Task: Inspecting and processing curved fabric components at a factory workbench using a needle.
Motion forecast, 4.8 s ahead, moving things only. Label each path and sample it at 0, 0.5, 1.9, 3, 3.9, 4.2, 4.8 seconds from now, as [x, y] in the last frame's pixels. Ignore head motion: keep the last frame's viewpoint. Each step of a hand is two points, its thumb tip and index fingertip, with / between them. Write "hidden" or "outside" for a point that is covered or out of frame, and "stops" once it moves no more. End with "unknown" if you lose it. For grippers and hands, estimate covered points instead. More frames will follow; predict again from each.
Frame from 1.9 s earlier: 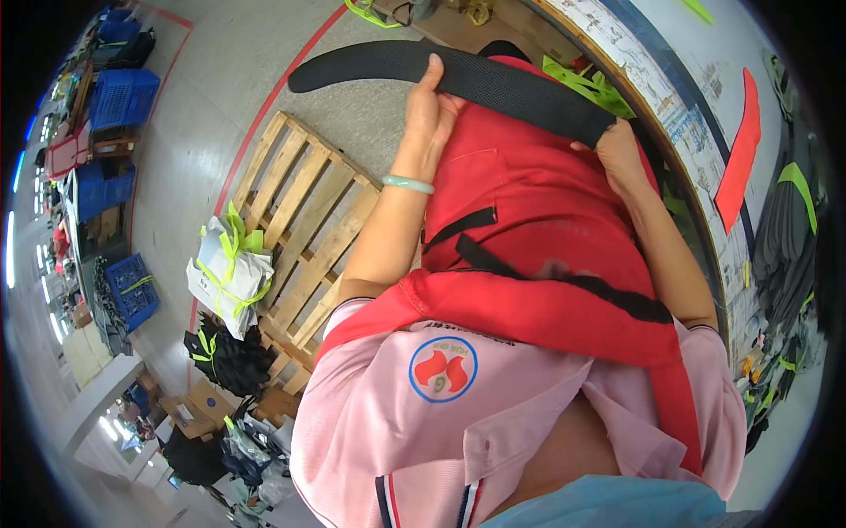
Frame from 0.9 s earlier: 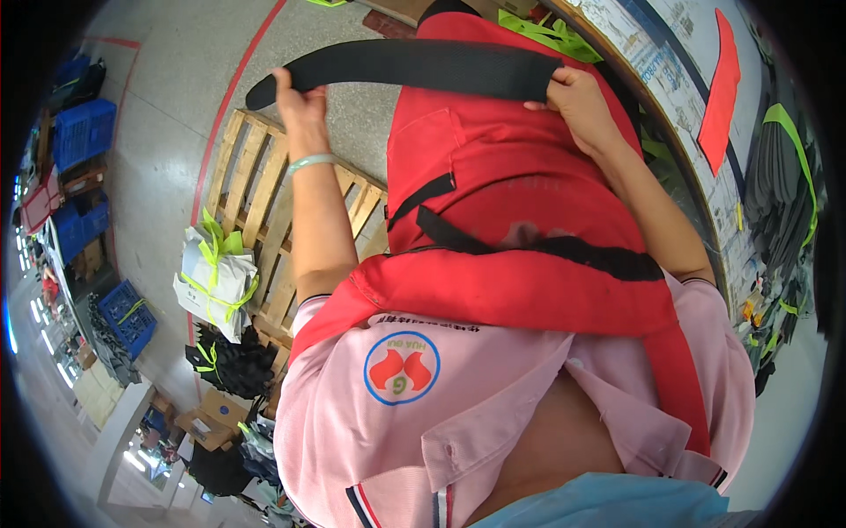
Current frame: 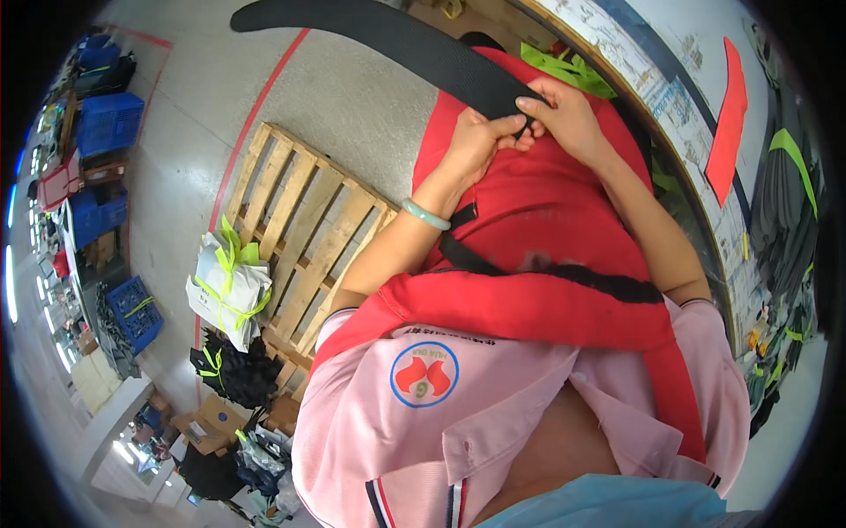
black curved fabric strap: [403, 40] [342, 28] [488, 169] [525, 158] [502, 168] [498, 169] [509, 163]
yellow-handled needle tool: [745, 246] [745, 246] [745, 246] [738, 236] [598, 123] [587, 124] [600, 117]
left hand: [520, 117]/[529, 114] outside [560, 111]/[554, 116] [588, 98]/[589, 100] [572, 100]/[573, 99] [569, 111]/[571, 107] [566, 90]/[570, 85]
right hand: [522, 102]/[520, 105] [487, 176]/[487, 173] [569, 83]/[561, 87] [736, 222]/[738, 221] [603, 132]/[593, 135] [592, 131]/[581, 135] [601, 124]/[583, 134]

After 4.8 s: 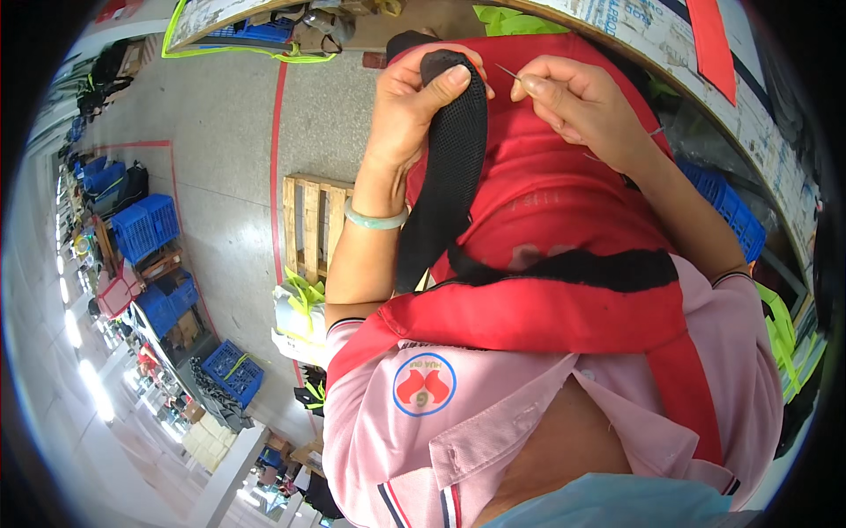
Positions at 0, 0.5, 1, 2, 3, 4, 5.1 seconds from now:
black curved fabric strap: [448, 178] [448, 181] [450, 188] [442, 183] [436, 190] [434, 197] [449, 202]
yellow-handled needle tool: [522, 81] [510, 94] [513, 100] [508, 96] [504, 105] [509, 110] [500, 130]
left hand: [469, 74]/[476, 63] [482, 83]/[486, 72] [482, 91]/[485, 79] [458, 81]/[463, 66] [470, 99]/[471, 82] [462, 99]/[466, 85] [499, 118]/[502, 108]
right hand: [530, 85]/[520, 104] [522, 101]/[511, 114] [525, 103]/[516, 115] [529, 97]/[523, 114] [529, 101]/[529, 118] [537, 103]/[538, 122] [525, 112]/[526, 136]

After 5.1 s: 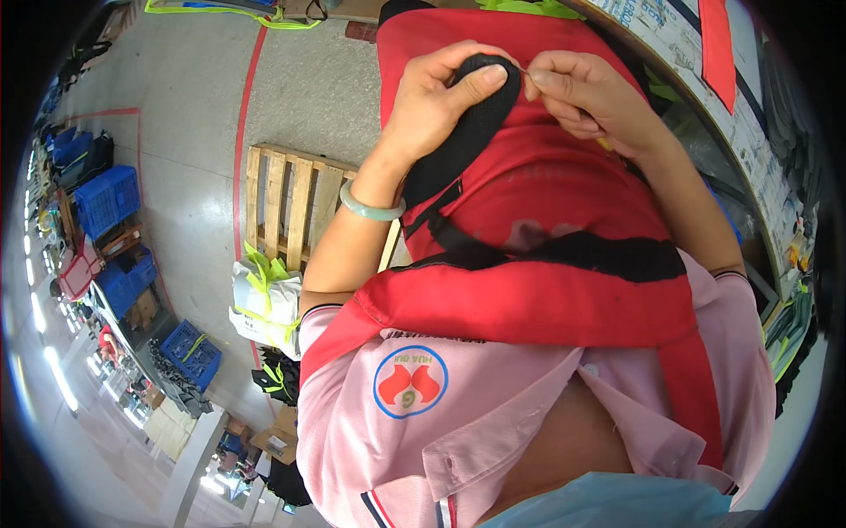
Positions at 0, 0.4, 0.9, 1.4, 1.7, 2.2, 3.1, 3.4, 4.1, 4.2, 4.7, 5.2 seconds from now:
black curved fabric strap: [443, 165] [422, 175] [432, 179] [427, 174] [428, 175] [430, 171] [464, 136] [503, 86] hidden hidden hidden hidden
yellow-handled needle tool: [537, 77] [538, 90] [534, 101] [549, 87] [533, 97] [527, 97] [751, 128] stops
red curved fabric sleeve: [715, 40] [715, 40] [715, 40] [715, 40] [715, 40] [715, 40] [715, 40] [715, 40] [715, 40] [715, 40] [715, 40] outside
left hand: [510, 80]/[513, 71] [515, 110]/[520, 94] [518, 112]/[519, 102] [503, 105]/[509, 93] [498, 99]/[504, 87] [496, 89]/[503, 80] [539, 69]/[526, 19] [490, 109]/[488, 101] outside unknown
right hand: [539, 77]/[536, 103] [547, 92]/[558, 101] [535, 106]/[539, 126] [556, 94]/[554, 112] [540, 103]/[542, 120] [530, 103]/[530, 120] [649, 48]/[630, 39] outside outside outside outside [703, 30]/[706, 28]

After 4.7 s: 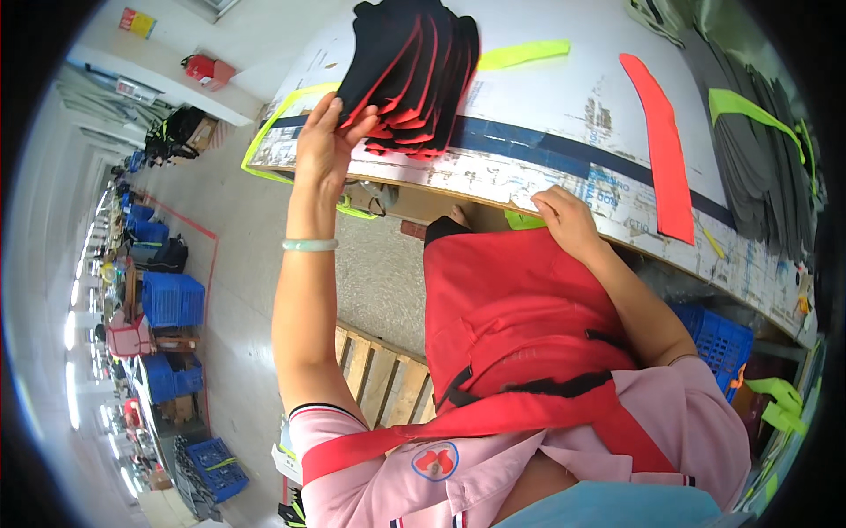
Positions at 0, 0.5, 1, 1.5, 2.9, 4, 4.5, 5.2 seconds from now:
red curved fabric sleeve: [664, 145] [655, 131] [656, 136] [545, 151] [564, 244] [571, 232] [546, 284] [541, 286]
gray curved foam strip: hidden hidden hidden hidden hidden [786, 182] [566, 310] [554, 304]
left hand: [337, 102]/[338, 95] [383, 203]/[396, 196] [562, 273]/[571, 270] [570, 216]/[580, 219] [477, 164]/[487, 160] [475, 166]/[478, 157] [447, 223]/[461, 203] [448, 237]/[471, 233]
right hand: [541, 204]/[539, 202] [651, 184]/[655, 177] [649, 180]/[649, 170] [581, 208]/[577, 194] [796, 198]/[803, 191] [705, 165]/[713, 140] [488, 249]/[485, 218] [488, 239]/[494, 232]

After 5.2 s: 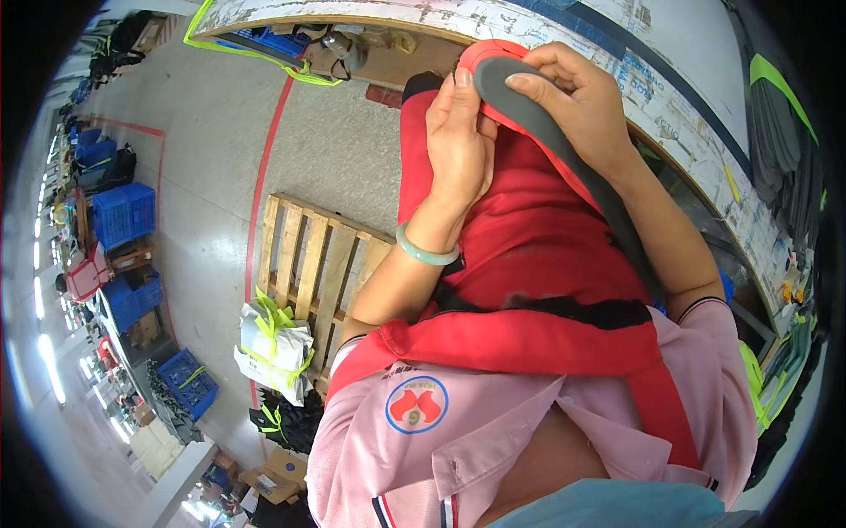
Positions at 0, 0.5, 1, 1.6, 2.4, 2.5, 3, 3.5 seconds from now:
red curved fabric sleeve: [555, 161] [502, 71] [488, 118] [536, 121] [551, 115] [526, 113] [515, 118] [537, 114]
gray curved foam strip: [592, 182] [590, 191] [591, 202] [593, 208] [614, 195] [602, 199] [606, 205] [601, 186]
left hand: [456, 69]/[490, 69] [468, 90]/[499, 89] [480, 118]/[500, 115] [491, 157]/[509, 149] [504, 168]/[515, 170] [490, 141]/[501, 136] [560, 169]/[564, 169] [540, 120]/[540, 120]
right hand: [515, 80]/[520, 75] [501, 96]/[513, 94] [499, 139]/[505, 121] [508, 170]/[508, 152] [552, 137]/[552, 131] [532, 146]/[530, 140] [533, 137]/[535, 130] [538, 118]/[542, 108]

